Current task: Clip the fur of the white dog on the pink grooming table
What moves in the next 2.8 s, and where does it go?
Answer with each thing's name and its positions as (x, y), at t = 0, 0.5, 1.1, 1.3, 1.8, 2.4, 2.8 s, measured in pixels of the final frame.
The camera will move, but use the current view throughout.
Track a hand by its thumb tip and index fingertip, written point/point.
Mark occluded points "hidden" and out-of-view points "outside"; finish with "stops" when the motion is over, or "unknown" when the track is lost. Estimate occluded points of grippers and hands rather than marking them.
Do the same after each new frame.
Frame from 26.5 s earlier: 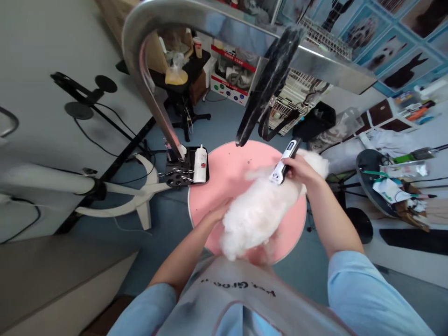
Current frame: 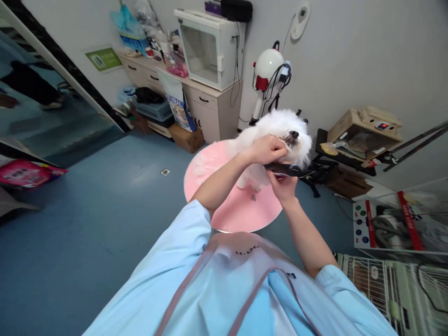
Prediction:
black and silver electric clipper: (284, 170) (267, 178) (291, 192) (259, 189) (258, 191) (283, 192) (297, 179)
left hand: (283, 153)/(272, 157) (293, 160)/(283, 161) (291, 161)/(277, 163) (289, 157)/(276, 159) (291, 157)/(278, 161) (284, 152)/(274, 162) (282, 150)/(274, 164)
right hand: (267, 176)/(275, 169) (258, 179)/(268, 170) (263, 188)/(274, 179) (255, 190)/(260, 182) (256, 191)/(257, 185) (268, 193)/(269, 186) (280, 184)/(283, 174)

